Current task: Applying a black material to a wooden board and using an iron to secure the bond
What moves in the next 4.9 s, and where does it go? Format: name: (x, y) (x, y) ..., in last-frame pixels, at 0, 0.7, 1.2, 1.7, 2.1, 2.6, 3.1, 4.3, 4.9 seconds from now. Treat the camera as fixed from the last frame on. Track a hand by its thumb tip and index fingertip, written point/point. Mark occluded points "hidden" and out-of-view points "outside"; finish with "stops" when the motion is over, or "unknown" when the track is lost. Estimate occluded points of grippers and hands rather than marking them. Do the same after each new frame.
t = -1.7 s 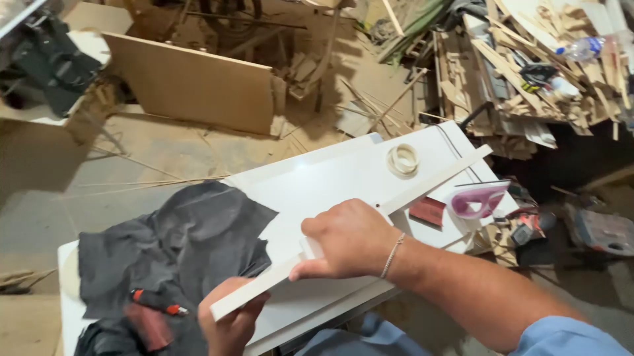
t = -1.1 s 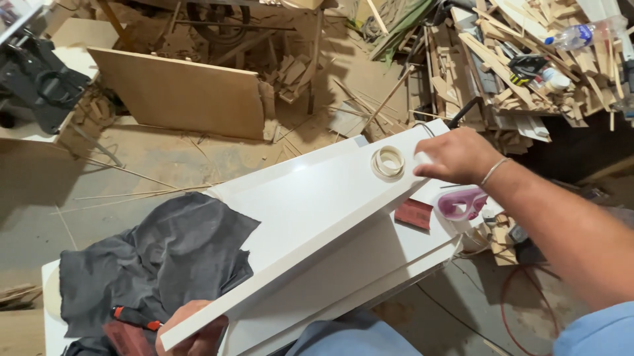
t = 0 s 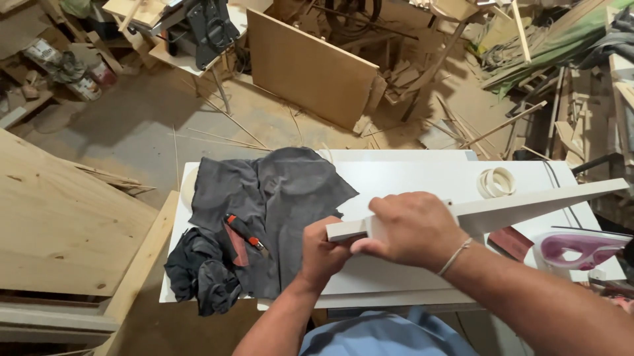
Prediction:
large white laminated board: (480, 216) (473, 222) (445, 226) (414, 234) (417, 228) (427, 220) (443, 224) (478, 227) (493, 213)
small white block: (373, 228) (410, 225) (512, 196) (564, 171) (562, 182) (562, 176) (506, 194) (345, 232) (401, 225)
left hand: (365, 238)/(345, 238) (361, 239)/(354, 243) (361, 236)/(358, 243) (301, 244)/(302, 241) (329, 206)/(322, 222) (349, 240)/(341, 238) (358, 239)/(347, 242) (365, 251)/(345, 250) (363, 244)/(351, 248)
right hand: (354, 249)/(380, 215) (390, 246)/(422, 215) (500, 212)/(504, 181) (562, 182)/(547, 154) (555, 195)/(560, 166) (554, 196)/(551, 164) (503, 215)/(495, 178) (351, 261)/(331, 211) (396, 244)/(392, 197)

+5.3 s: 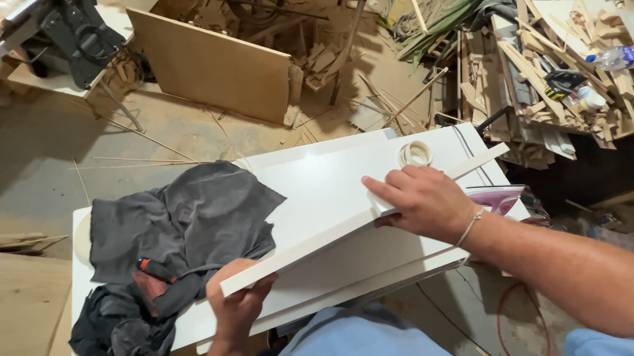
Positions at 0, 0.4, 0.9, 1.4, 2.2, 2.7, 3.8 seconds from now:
large white laminated board: (357, 227) (350, 230) (333, 228) (359, 225) (391, 206) (379, 212) (347, 227)
small white block: (381, 204) (433, 171) (479, 153) (482, 155) (293, 260) (190, 317) (489, 149)
left hand: (273, 271)/(265, 276) (261, 270)/(258, 275) (224, 245)/(216, 252) (264, 273)/(257, 273) (271, 263)/(257, 269) (280, 269)/(267, 266) (238, 267)/(241, 269)
right hand: (372, 227)/(366, 180) (423, 198)/(416, 156) (461, 157)/(463, 132) (466, 139)/(490, 156) (286, 229)/(321, 231) (186, 279)/(245, 266) (465, 132)/(484, 150)

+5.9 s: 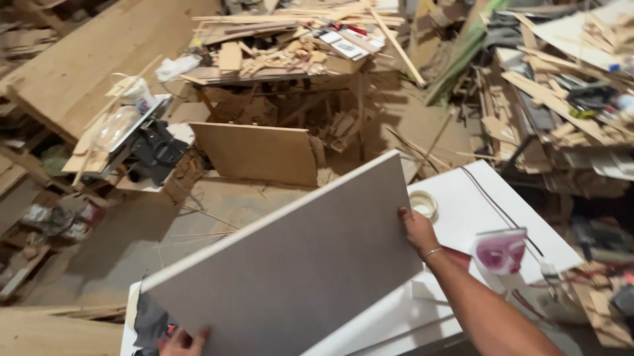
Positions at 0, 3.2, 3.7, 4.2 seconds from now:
large white laminated board: (292, 267) (380, 321) (349, 308) outside
left hand: (205, 328)/(199, 333) (298, 270)/(311, 286) (288, 267)/(281, 287) (312, 291)/(321, 303)

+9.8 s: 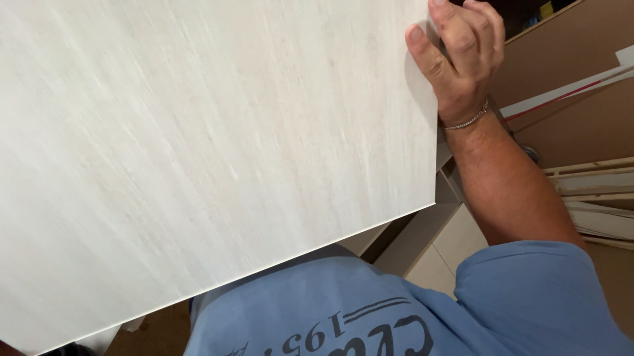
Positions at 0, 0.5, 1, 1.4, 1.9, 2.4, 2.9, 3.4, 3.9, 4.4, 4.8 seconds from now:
large white laminated board: (218, 138) (267, 125) (290, 115) (259, 130) (259, 169) (255, 166) (247, 63) (250, 36) (239, 21) (229, 30) (229, 48)
right hand: (427, 22)/(413, 30) (507, 14)/(509, 7) (484, 17)/(487, 6) (402, 39)/(404, 23) (392, 77)/(378, 87) outside/(333, 22) outside outside outside outside (299, 14)/(309, 18)

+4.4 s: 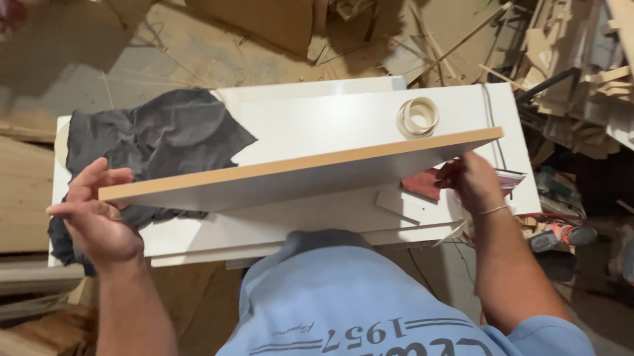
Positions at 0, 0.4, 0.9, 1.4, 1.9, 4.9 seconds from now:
large white laminated board: (307, 178) (311, 181) (288, 180) (284, 183) (322, 179) (344, 190)
red sandpaper piece: (422, 184) (422, 181) (434, 170) (451, 142) stops
left hand: (58, 208)/(109, 166) (121, 174)/(125, 173) (110, 175)/(112, 173) (104, 177)/(124, 177) (115, 172)/(136, 175) unknown
right hand: (456, 171)/(443, 172) (411, 190)/(418, 199) (429, 181)/(435, 170) (450, 179)/(454, 170) (377, 184)/(398, 147) (418, 194)/(419, 183)

